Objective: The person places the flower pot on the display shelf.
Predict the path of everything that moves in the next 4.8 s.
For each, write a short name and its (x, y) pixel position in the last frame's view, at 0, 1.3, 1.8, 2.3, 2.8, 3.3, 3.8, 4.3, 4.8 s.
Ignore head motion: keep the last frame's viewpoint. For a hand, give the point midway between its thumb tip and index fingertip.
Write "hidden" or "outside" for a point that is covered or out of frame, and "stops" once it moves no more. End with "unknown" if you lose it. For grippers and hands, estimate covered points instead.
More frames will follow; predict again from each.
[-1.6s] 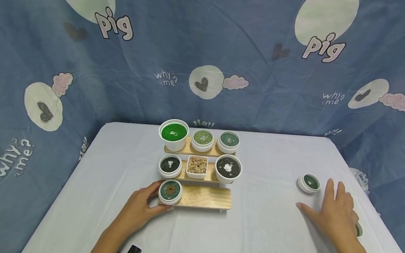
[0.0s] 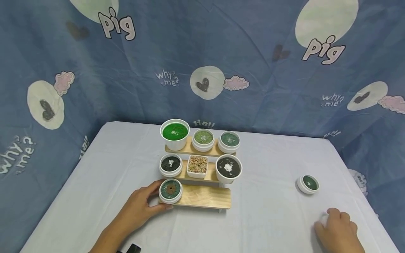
small white pot with green and white-patched top: hidden (254, 211) (230, 209) (211, 209) (203, 203) (201, 197) (202, 195) stops
right hand: (316, 220) (235, 205) (214, 205) (197, 206) (193, 200) (193, 196) stops

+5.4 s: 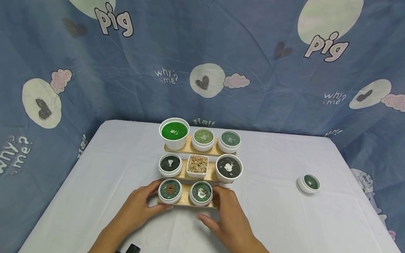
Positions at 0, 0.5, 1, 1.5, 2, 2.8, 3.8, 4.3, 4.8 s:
small white pot with dark green top: (309, 183) (309, 183) (309, 183) (309, 183) (309, 183) hidden (307, 180) (307, 182) (285, 189)
right hand: (199, 201) (203, 206) (210, 213) (231, 208) (254, 197) (283, 180) (297, 181) (295, 182) (272, 187)

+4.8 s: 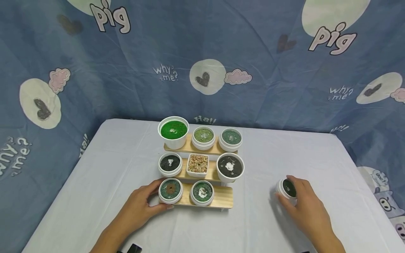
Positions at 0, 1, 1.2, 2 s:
small white pot with dark green top: (289, 189) (235, 199) (231, 198) hidden
right hand: (276, 186) (223, 196) (221, 196) unknown

